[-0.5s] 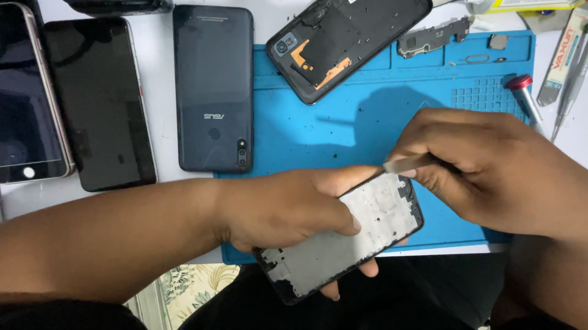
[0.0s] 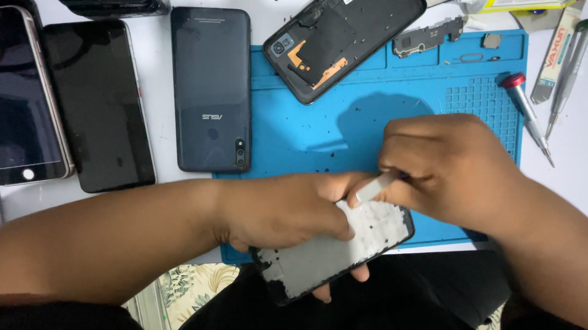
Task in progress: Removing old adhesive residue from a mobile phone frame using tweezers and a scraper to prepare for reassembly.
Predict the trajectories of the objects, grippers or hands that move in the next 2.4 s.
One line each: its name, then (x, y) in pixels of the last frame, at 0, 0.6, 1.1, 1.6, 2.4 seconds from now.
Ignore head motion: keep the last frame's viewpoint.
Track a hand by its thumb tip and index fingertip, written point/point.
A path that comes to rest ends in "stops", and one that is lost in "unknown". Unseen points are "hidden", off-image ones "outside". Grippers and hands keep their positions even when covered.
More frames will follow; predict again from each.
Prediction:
black phone frame with silver plate: (333, 242) (335, 227) (334, 226) (337, 221) (336, 215)
flat metal scraper tool: (379, 185) (401, 172) (395, 161) (399, 145) (390, 141)
left hand: (355, 235)/(394, 208) (359, 215)/(397, 184) (360, 213)/(396, 180) (358, 210)/(398, 173) (351, 203)/(386, 161)
right hand: (363, 182)/(407, 175) (387, 173)/(396, 129) (387, 164)/(396, 133) (379, 154)/(401, 129) (397, 142)/(389, 133)

